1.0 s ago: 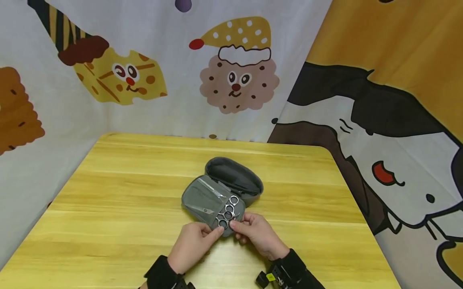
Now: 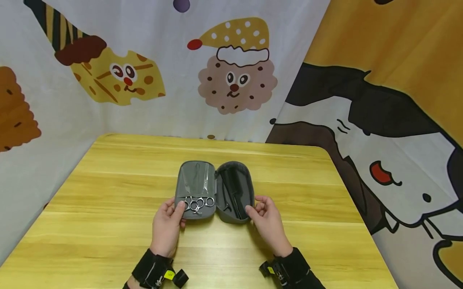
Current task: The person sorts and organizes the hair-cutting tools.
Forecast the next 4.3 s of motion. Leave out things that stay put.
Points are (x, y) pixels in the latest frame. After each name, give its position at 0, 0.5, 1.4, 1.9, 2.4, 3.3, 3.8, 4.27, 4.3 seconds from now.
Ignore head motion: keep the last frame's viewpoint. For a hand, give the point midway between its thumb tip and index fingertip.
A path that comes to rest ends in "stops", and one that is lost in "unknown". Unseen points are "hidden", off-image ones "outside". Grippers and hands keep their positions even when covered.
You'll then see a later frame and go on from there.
gray zippered tool case: (215, 192) (215, 191) (231, 196) stops
left hand: (182, 200) (190, 197) (241, 223) (214, 202) stops
right hand: (252, 205) (248, 210) (243, 213) (242, 214) (246, 210) (251, 199) (249, 201) stops

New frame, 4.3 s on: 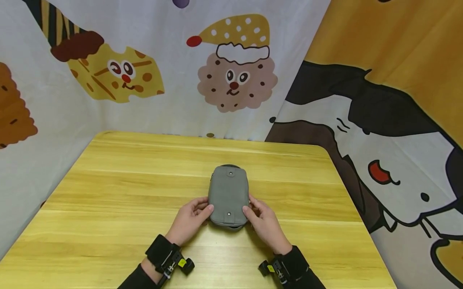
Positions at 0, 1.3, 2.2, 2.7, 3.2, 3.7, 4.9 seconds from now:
gray zippered tool case: (229, 197) (225, 208) (225, 212) (226, 211) (225, 211) (224, 213) (217, 217)
right hand: (247, 201) (243, 218) (243, 218) (244, 217) (243, 217) (243, 219) (215, 183)

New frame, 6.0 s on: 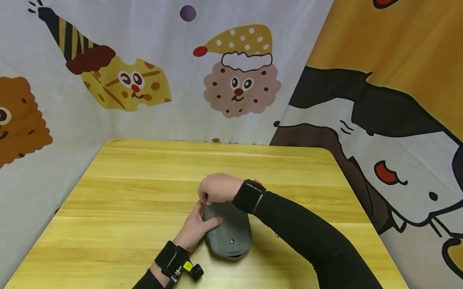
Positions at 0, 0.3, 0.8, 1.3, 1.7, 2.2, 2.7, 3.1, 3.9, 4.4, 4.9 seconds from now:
gray zippered tool case: (227, 227) (227, 229) (226, 236) (222, 236) (222, 236) (221, 239) (220, 240) (219, 241) (214, 236) (218, 224) (207, 217)
left hand: (219, 207) (220, 207) (219, 207) (218, 207) (219, 204) (219, 206) (218, 202) (216, 205) (202, 199) (215, 207) (201, 202)
right hand: (207, 205) (198, 206) (200, 201) (216, 194) (218, 195) (223, 195) (222, 193) (221, 198) (240, 206) (241, 197) (242, 235)

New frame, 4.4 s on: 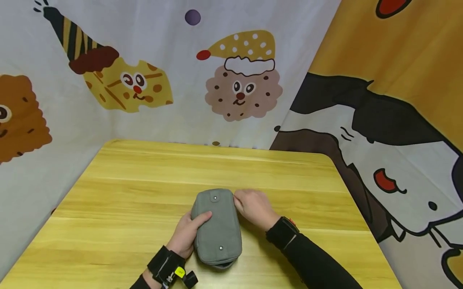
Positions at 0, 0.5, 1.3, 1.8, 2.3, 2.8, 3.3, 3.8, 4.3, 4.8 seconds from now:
gray zippered tool case: (216, 228) (206, 220) (218, 207) (223, 209) (224, 209) (220, 205) (222, 205) (222, 204) (222, 206) (225, 211)
left hand: (214, 210) (200, 205) (199, 223) (225, 208) (224, 207) (222, 202) (216, 202) (215, 202) (216, 205) (215, 210)
right hand: (240, 201) (241, 239) (254, 206) (253, 206) (264, 212) (250, 232) (258, 223) (233, 232) (267, 217) (284, 206)

